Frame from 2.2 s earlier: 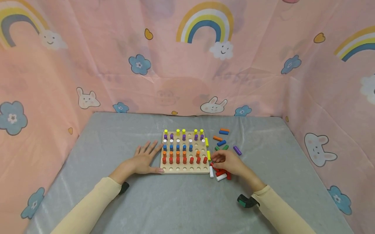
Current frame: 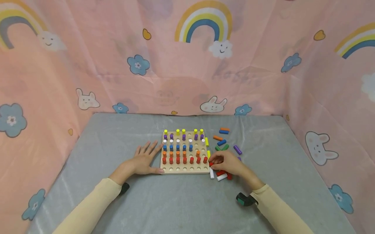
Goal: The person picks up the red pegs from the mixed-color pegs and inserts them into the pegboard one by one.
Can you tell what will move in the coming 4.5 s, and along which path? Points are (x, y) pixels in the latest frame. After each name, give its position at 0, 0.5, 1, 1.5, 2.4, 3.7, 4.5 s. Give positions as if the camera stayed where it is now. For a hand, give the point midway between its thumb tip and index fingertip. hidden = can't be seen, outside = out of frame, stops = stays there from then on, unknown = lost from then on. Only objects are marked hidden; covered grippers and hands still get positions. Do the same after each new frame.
red peg: (213, 163) (212, 159) (210, 156) (204, 155) (191, 158) (174, 164) (166, 167)
right hand: (215, 164) (215, 161) (213, 157) (207, 155) (192, 159) (178, 164) (170, 167)

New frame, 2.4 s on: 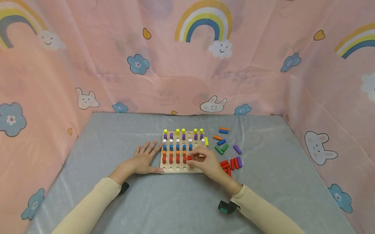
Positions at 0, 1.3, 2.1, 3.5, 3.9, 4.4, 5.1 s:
red peg: (190, 158) (174, 164) (165, 166) stops
right hand: (192, 158) (178, 164) (170, 166) (168, 165) (167, 165) (168, 165) (169, 162)

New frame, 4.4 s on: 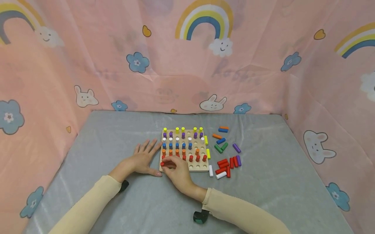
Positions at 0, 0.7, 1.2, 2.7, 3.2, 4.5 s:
red peg: (223, 161) (223, 161) (223, 161) (221, 162) (220, 162) (207, 158)
right hand: (167, 163) (169, 161) (184, 160) (224, 160) (223, 161) (212, 159)

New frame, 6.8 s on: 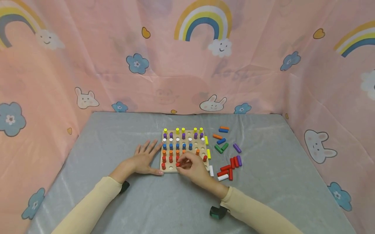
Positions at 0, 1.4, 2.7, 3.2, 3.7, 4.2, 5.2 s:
red peg: (179, 164) (171, 165) stops
right hand: (182, 165) (176, 165) (175, 165) (179, 161) (196, 160) (217, 159) (227, 167)

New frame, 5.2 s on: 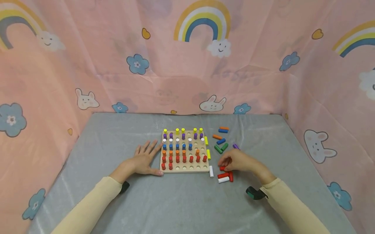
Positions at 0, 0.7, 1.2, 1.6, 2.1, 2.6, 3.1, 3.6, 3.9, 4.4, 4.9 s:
red peg: (224, 168) (218, 164) (211, 161) (204, 160) (195, 161) (188, 161) (182, 163) (180, 163) (179, 165) stops
right hand: (227, 168) (222, 165) (214, 162) (208, 161) (199, 162) (191, 162) (185, 164) (183, 164) stops

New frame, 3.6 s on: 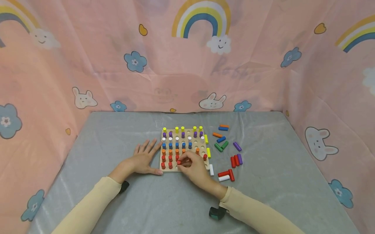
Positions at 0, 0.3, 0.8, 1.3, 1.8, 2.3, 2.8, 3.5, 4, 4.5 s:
right hand: (183, 163) (182, 164) (182, 165) (182, 164) (190, 161) (209, 155) (222, 164) (225, 173) stops

